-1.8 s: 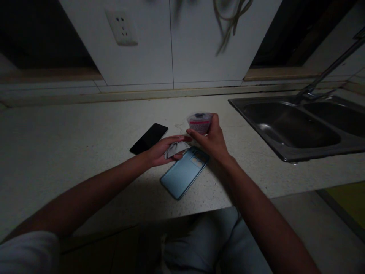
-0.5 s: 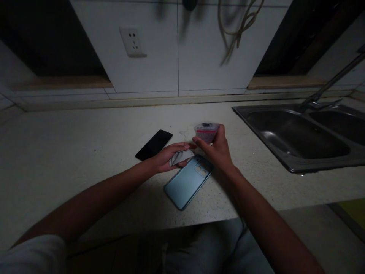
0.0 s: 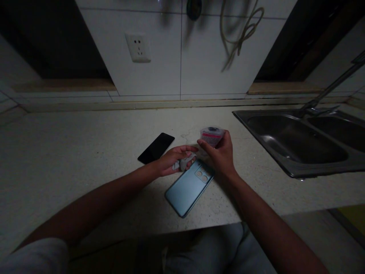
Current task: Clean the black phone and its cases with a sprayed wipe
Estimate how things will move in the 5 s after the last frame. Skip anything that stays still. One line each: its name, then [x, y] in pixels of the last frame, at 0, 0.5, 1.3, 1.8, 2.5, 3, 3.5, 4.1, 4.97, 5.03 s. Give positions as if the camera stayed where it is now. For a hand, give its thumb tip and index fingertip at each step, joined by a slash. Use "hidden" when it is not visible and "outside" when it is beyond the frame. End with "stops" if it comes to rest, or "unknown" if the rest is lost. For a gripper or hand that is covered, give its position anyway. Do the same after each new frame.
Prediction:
white wipe: [183, 163] [184, 160] [186, 170] [186, 173] [188, 174] [187, 174] [187, 175] [188, 158] [188, 150] [189, 149]
clear spray bottle with pink label: [211, 139] [211, 143] [206, 144] [203, 146] [202, 145] [202, 145] [211, 146] [217, 139] [226, 133] [223, 133]
clear bottle cap: hidden [197, 153] [198, 155] [195, 159] [192, 158] [192, 159] [195, 161] [198, 152] [201, 156] [201, 156]
left hand: [193, 155]/[197, 151] [190, 147]/[194, 146] [201, 152]/[198, 154] [203, 159]/[201, 157] [201, 160]/[195, 160] [201, 164]/[197, 159] [202, 167]/[203, 161] [185, 162]/[194, 146] [187, 145]/[194, 143] [187, 145]/[194, 143]
right hand: [199, 141]/[211, 134] [213, 131]/[217, 134] [209, 133]/[208, 135] [209, 133]/[206, 135] [206, 134]/[207, 136] [206, 134]/[208, 135] [216, 130]/[214, 135] [224, 131]/[225, 127] [229, 125]/[230, 122] [227, 127]/[229, 123]

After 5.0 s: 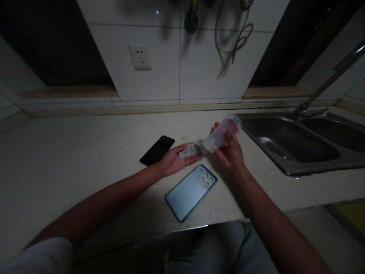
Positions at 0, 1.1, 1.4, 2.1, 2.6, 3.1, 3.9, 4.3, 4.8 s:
clear spray bottle with pink label: [221, 135] [216, 142] [217, 142] [217, 143] [216, 144] stops
right hand: [224, 128]/[226, 125] [219, 133]/[219, 131] [220, 133]/[221, 132] [221, 134]/[222, 132] [220, 135]/[221, 132] [220, 135]/[221, 133] stops

